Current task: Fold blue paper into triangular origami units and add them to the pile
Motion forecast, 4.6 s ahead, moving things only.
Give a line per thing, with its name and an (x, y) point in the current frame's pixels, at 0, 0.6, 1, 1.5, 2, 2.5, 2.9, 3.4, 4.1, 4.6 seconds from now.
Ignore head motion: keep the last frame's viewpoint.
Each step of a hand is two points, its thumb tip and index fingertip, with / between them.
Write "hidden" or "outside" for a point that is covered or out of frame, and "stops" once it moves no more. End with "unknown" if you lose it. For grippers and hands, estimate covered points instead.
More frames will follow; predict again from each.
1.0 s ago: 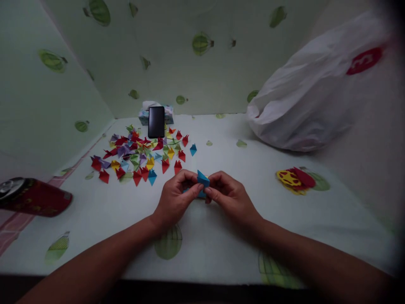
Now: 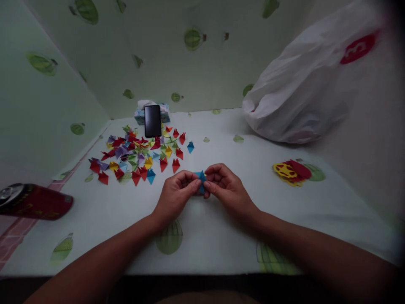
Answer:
folded blue origami paper: (202, 177) (202, 182) (201, 178) (201, 178) (201, 176) (199, 181) (202, 181) (201, 182) (204, 181) (202, 186)
left hand: (204, 180)/(200, 182) (203, 180)/(197, 186) (202, 183)/(194, 177) (203, 182)/(195, 178) (199, 180)/(194, 178) (200, 180)/(192, 176) (202, 180)/(198, 184) (208, 189)/(203, 191) (204, 180)/(200, 182) (204, 182)/(198, 188)
right hand: (202, 182)/(206, 176) (204, 174)/(204, 184) (202, 181)/(206, 179) (202, 181)/(207, 175) (204, 183)/(205, 182) (205, 176)/(204, 181) (202, 180)/(207, 187) (201, 183)/(207, 186) (206, 176)/(210, 183) (201, 181)/(207, 188)

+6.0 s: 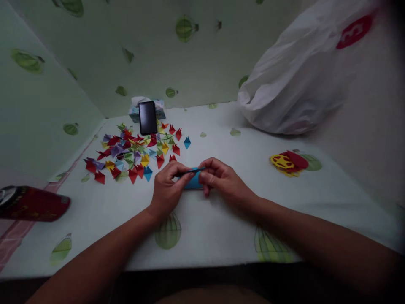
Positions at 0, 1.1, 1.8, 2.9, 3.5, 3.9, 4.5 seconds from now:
left hand: (193, 173)/(192, 175) (200, 177)/(192, 173) (198, 174)/(190, 173) (197, 176)/(193, 174) (197, 175)/(193, 173) (197, 176)/(193, 173) (202, 177)/(194, 170)
right hand: (199, 173)/(201, 173) (198, 177)/(202, 173) (200, 175)/(202, 174) (200, 171)/(201, 169) (198, 175)/(201, 178) (198, 177)/(202, 178) (199, 176)/(205, 182)

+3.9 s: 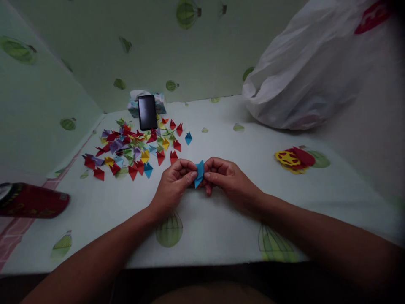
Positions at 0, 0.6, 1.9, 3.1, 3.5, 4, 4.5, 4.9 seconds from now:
left hand: (200, 173)/(195, 170) (204, 174)/(196, 166) (209, 180)/(205, 184) (202, 173)/(197, 179) (201, 171)/(198, 179) (203, 175)/(199, 179) (201, 172)/(197, 175) (201, 178)/(194, 179)

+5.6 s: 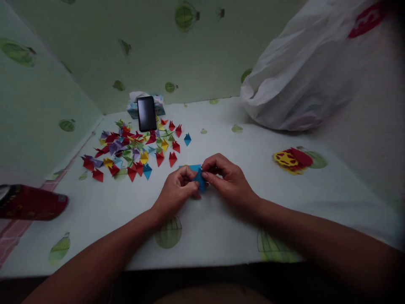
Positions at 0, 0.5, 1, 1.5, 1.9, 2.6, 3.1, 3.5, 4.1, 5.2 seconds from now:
folded blue origami paper: (200, 179) (199, 179) (197, 173) (197, 174) (200, 176) (198, 182) (197, 177) (195, 173) (198, 170) (197, 174)
left hand: (203, 183)/(193, 182) (201, 182)/(193, 182) (200, 177)/(192, 178) (202, 178)/(194, 178) (204, 178)/(194, 177) (200, 174)/(203, 172) (193, 174)/(202, 167) (193, 166)/(198, 162) (198, 168)/(202, 170) (199, 174)/(201, 172)
right hand: (204, 174)/(204, 174) (204, 174)/(207, 176) (203, 174)/(206, 179) (203, 175)/(201, 176) (204, 175)/(202, 176) (207, 180)/(199, 181) (200, 183)/(195, 183) (200, 180)/(196, 182) (203, 176)/(197, 179) (199, 180)/(193, 176)

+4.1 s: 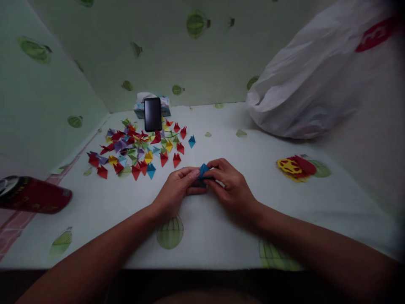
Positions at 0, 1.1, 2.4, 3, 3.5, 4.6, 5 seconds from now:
folded blue origami paper: (203, 172) (202, 176) (206, 185) (207, 186) (207, 187) (205, 183) (203, 183)
left hand: (204, 170)/(206, 173) (204, 176)/(206, 174) (206, 181)/(206, 183) (204, 180)/(206, 182) (204, 181)/(206, 183) (204, 178)/(203, 181) (203, 177)/(200, 179)
right hand: (207, 178)/(201, 180) (204, 182)/(198, 178) (208, 176)/(210, 182) (208, 176)/(210, 181) (207, 178)/(209, 184) (204, 177)/(209, 184) (202, 179)/(206, 182)

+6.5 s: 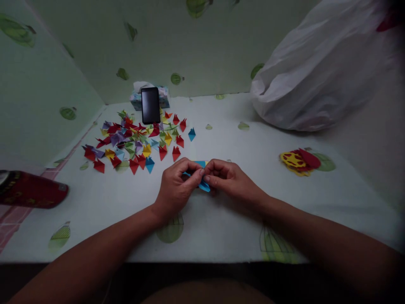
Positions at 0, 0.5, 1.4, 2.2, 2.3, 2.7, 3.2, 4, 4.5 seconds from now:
folded blue origami paper: (202, 184) (206, 179) (203, 166) (203, 169) (201, 167) (203, 172) (206, 175) stops
left hand: (202, 170)/(200, 175) (199, 170)/(199, 176) (198, 167)/(190, 168) (208, 178)/(200, 168) (207, 173)/(199, 163) (204, 167)/(203, 166) (208, 175)/(206, 172) (208, 176)/(207, 173) (208, 173)/(205, 176)
right hand: (199, 179)/(206, 179) (203, 175)/(207, 169) (203, 173)/(208, 174) (203, 171)/(209, 171) (204, 169)/(210, 170) (205, 171)/(209, 173) (207, 172)/(209, 173) (212, 172)/(212, 173) (210, 170)/(210, 169)

